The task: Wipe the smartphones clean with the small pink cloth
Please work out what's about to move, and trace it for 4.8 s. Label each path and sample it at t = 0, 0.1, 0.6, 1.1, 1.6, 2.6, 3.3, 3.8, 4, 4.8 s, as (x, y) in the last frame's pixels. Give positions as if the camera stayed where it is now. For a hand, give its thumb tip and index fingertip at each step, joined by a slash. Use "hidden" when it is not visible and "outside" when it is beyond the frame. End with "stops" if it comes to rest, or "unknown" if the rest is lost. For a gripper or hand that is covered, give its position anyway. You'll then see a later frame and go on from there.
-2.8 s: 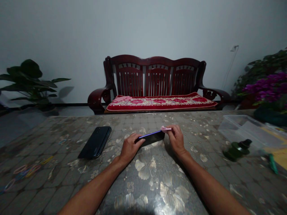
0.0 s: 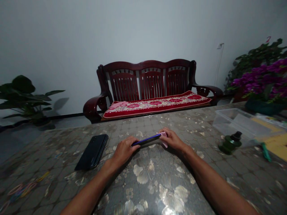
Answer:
blue-purple smartphone: (147, 140) (147, 140) (149, 141) (148, 142) (144, 143) stops
small pink cloth: (163, 139) (163, 136) (159, 136) (160, 136) (158, 134) (151, 140) (149, 142) (150, 140) (149, 143) (154, 140)
left hand: (138, 146)/(140, 144) (139, 147)/(141, 144) (150, 153)/(153, 139) (148, 156)/(151, 139) (147, 154)/(151, 136) stops
right hand: (160, 138)/(159, 136) (160, 137)/(158, 136) (158, 138)/(157, 138) (158, 137)/(156, 136) (158, 136)/(153, 134) (155, 145)/(148, 140) (154, 147)/(147, 142) (153, 147)/(147, 143) (153, 149)/(147, 145) (157, 143)/(150, 139)

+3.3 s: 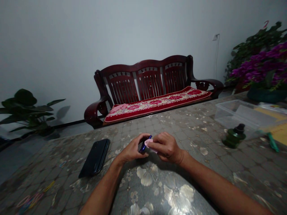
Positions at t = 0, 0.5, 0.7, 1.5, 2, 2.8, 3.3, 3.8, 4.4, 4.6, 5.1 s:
blue-purple smartphone: (143, 146) (143, 145) (143, 145) (145, 145) (148, 145) (149, 143) (147, 143) (149, 144) (154, 151) stops
small pink cloth: (149, 143) (150, 142) (149, 144) (155, 141) (161, 132) (166, 133) (166, 133) (166, 132) (159, 132) (158, 135) (152, 143)
left hand: (148, 155)/(150, 136) (147, 155)/(150, 136) (147, 155)/(150, 137) (148, 155)/(152, 138) (150, 154)/(153, 137) (159, 146)/(152, 138) (158, 140)/(149, 137) (158, 138)/(149, 136) (148, 165)/(152, 156) (150, 166)/(154, 161) (151, 165)/(155, 163)
right hand: (154, 148)/(147, 144) (154, 148)/(147, 144) (154, 150)/(147, 146) (157, 143)/(150, 140) (161, 133)/(156, 132) (164, 132)/(163, 130) (165, 131)/(164, 131) (164, 131)/(163, 131) (160, 133)/(157, 133) (160, 136)/(155, 136) (153, 144)/(150, 145)

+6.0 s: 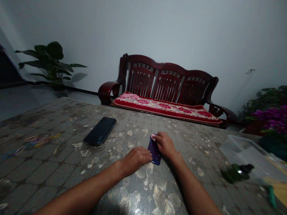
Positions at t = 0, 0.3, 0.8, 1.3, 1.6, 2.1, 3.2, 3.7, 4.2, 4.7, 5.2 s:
blue-purple smartphone: (154, 150) (154, 150) (154, 149) (155, 148) (154, 148) (155, 148) (153, 147) (155, 148) (157, 149) (155, 145) (150, 142)
small pink cloth: (153, 137) (154, 137) (155, 140) (157, 141) (155, 149) (156, 146) (156, 133) (152, 133) (164, 131) (165, 132) (159, 137)
left hand: (152, 161)/(152, 162) (152, 161)/(152, 162) (152, 160)/(151, 161) (152, 160)/(151, 161) (152, 160)/(150, 161) (151, 159)/(150, 161) (148, 161)/(151, 157) (151, 164)/(152, 159) (150, 156)/(158, 143) (152, 152)/(153, 138) (147, 149)/(144, 138)
right hand: (156, 139)/(151, 138) (156, 139)/(151, 138) (159, 143)/(152, 142) (160, 143)/(154, 143) (159, 150)/(153, 151) (160, 146)/(155, 147) (158, 134)/(154, 134) (156, 135)/(150, 134) (164, 132)/(162, 130) (166, 132)/(163, 130) (162, 138)/(158, 138)

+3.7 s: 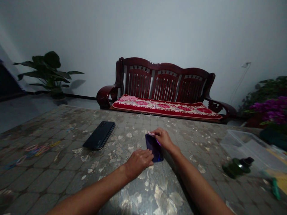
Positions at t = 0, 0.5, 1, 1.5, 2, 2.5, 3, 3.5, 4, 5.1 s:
blue-purple smartphone: (154, 148) (157, 149) (155, 146) (149, 143) (145, 144) (142, 144) (143, 144) (147, 144) (148, 144) (151, 144)
small pink cloth: (151, 134) (162, 131) (164, 131) (158, 137) (151, 141) (145, 139) (147, 138) (156, 139) (156, 144) (163, 140)
left hand: (152, 164)/(152, 159) (150, 157)/(158, 143) (152, 153)/(153, 139) (147, 150)/(144, 139) (140, 153)/(143, 139) (140, 153)/(143, 136) (140, 153)/(144, 134) (140, 152)/(143, 137) (140, 151)/(144, 144) (136, 152)/(148, 142)
right hand: (155, 136)/(149, 134) (163, 131)/(161, 130) (165, 132)/(162, 130) (161, 138)/(157, 138) (155, 145)/(150, 144) (149, 144)/(144, 144) (150, 141)/(146, 141) (159, 141)/(155, 141) (159, 148)/(156, 149) (165, 143)/(161, 140)

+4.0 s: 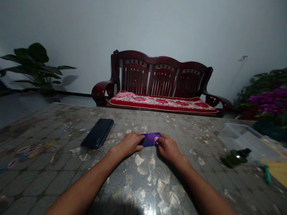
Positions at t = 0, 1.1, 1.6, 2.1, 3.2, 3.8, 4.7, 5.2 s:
blue-purple smartphone: (149, 140) (152, 140) (152, 139) (151, 138) (152, 131) (147, 137) (150, 141) (152, 141)
small pink cloth: (157, 140) (163, 135) (164, 135) (165, 133) (164, 132) (166, 135) (163, 134) (162, 134)
left hand: (141, 147)/(144, 140) (137, 148)/(148, 138) (137, 148)/(148, 139) (137, 144)/(146, 138) (142, 135)/(146, 134) (142, 139)/(142, 135) (143, 154)/(148, 140) (145, 153)/(148, 142)
right hand: (160, 143)/(157, 144) (165, 138)/(161, 136) (163, 135)/(160, 136) (162, 132)/(162, 136) (162, 132)/(161, 132) (165, 132)/(163, 130) (162, 133)/(159, 132) (162, 134)/(159, 132)

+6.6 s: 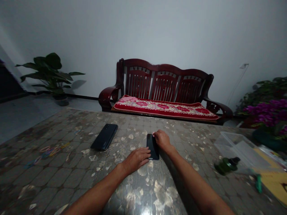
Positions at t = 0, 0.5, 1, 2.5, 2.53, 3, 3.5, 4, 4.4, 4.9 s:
small pink cloth: (154, 135) (151, 133) (148, 136) (151, 140) (151, 140) (148, 137) (148, 138) (149, 142) (152, 143) (151, 151)
left hand: (148, 161)/(152, 158) (149, 159)/(152, 156) (148, 159)/(152, 156) (148, 158)/(151, 156) (148, 158)/(151, 156) (148, 159)/(151, 157) (148, 158)/(151, 157) (149, 158)/(151, 157) (143, 142)/(151, 139) (147, 141)/(158, 138)
right hand: (155, 135)/(153, 136) (152, 134)/(150, 136) (151, 136)/(148, 137) (153, 141)/(151, 143) (153, 142)/(151, 143) (150, 137)/(147, 138) (151, 140)/(148, 141) (152, 143)/(149, 144) (154, 145)/(151, 147) (154, 153)/(152, 155)

